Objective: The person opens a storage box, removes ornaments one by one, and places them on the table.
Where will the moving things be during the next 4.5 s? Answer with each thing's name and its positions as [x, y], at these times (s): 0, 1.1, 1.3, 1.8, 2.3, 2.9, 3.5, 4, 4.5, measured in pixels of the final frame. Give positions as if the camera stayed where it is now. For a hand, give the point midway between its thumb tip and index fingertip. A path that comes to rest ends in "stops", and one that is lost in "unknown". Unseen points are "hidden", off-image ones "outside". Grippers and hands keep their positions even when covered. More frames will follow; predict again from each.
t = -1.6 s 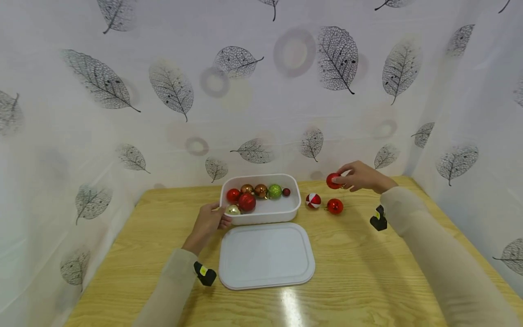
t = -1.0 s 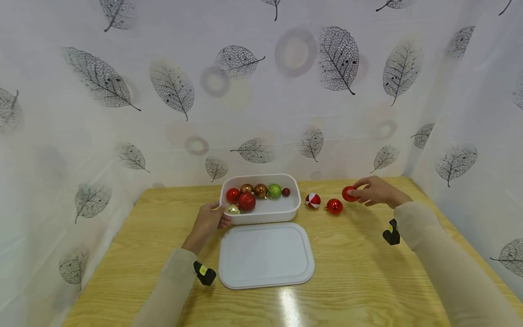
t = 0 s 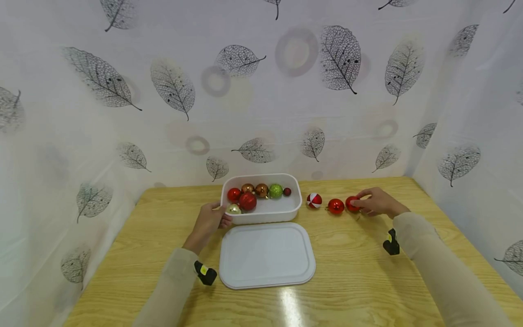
right hand: [354, 201] [354, 188] [348, 183] [320, 181] [292, 185] [269, 194] [253, 199] [247, 199] [246, 198]

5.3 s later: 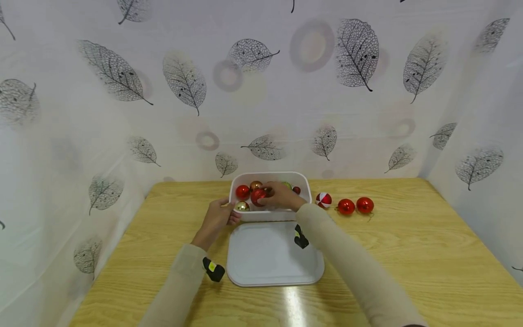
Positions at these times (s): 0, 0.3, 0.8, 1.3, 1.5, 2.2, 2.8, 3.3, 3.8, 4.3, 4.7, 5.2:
large textured red ornament: [259, 197] [264, 194] [279, 186] [302, 178] [317, 177] [359, 180] [383, 195] [387, 210] [385, 214] [386, 213] stops
right hand: [258, 195] [263, 192] [278, 184] [303, 175] [318, 174] [360, 177] [385, 192] [391, 206] [388, 210] [392, 209] [394, 206] [389, 193]

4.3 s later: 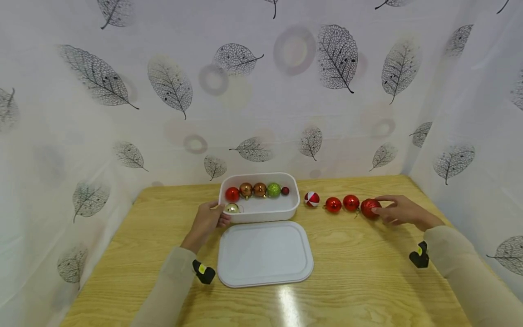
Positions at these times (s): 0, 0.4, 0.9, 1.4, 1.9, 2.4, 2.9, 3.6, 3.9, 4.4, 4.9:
right hand: [375, 205] [377, 202] [373, 190] [345, 182] [311, 184] [277, 193] [255, 201] [235, 208] [230, 210] [229, 210] [233, 206]

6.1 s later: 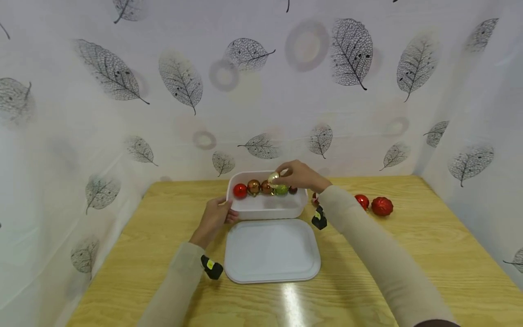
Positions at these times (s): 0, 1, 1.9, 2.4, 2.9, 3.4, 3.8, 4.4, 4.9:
pale gold ball ornament: [275, 179] [317, 187] [326, 216] stops
right hand: [272, 179] [316, 186] [324, 215] [325, 215] [329, 209] [321, 191] [300, 183] [286, 186] [288, 189]

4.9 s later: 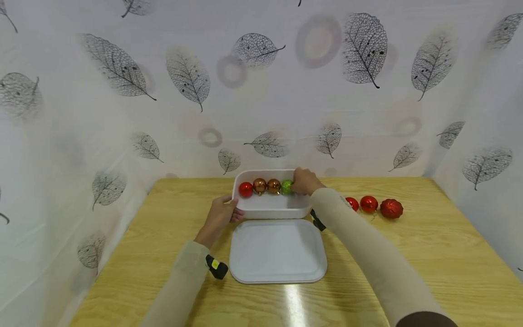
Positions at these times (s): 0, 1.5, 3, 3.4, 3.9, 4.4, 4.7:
small dark red ornament: hidden hidden [317, 183] [332, 188] [349, 201] [354, 215] [355, 221]
right hand: [295, 188] [296, 197] [314, 185] [330, 190] [347, 202] [352, 217] [352, 223]

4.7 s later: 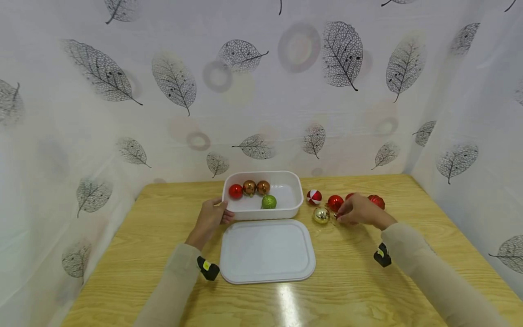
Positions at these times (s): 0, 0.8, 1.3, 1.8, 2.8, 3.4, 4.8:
right hand: [338, 220] [339, 220] [339, 209] [324, 191] [277, 197] [270, 200] [272, 195]

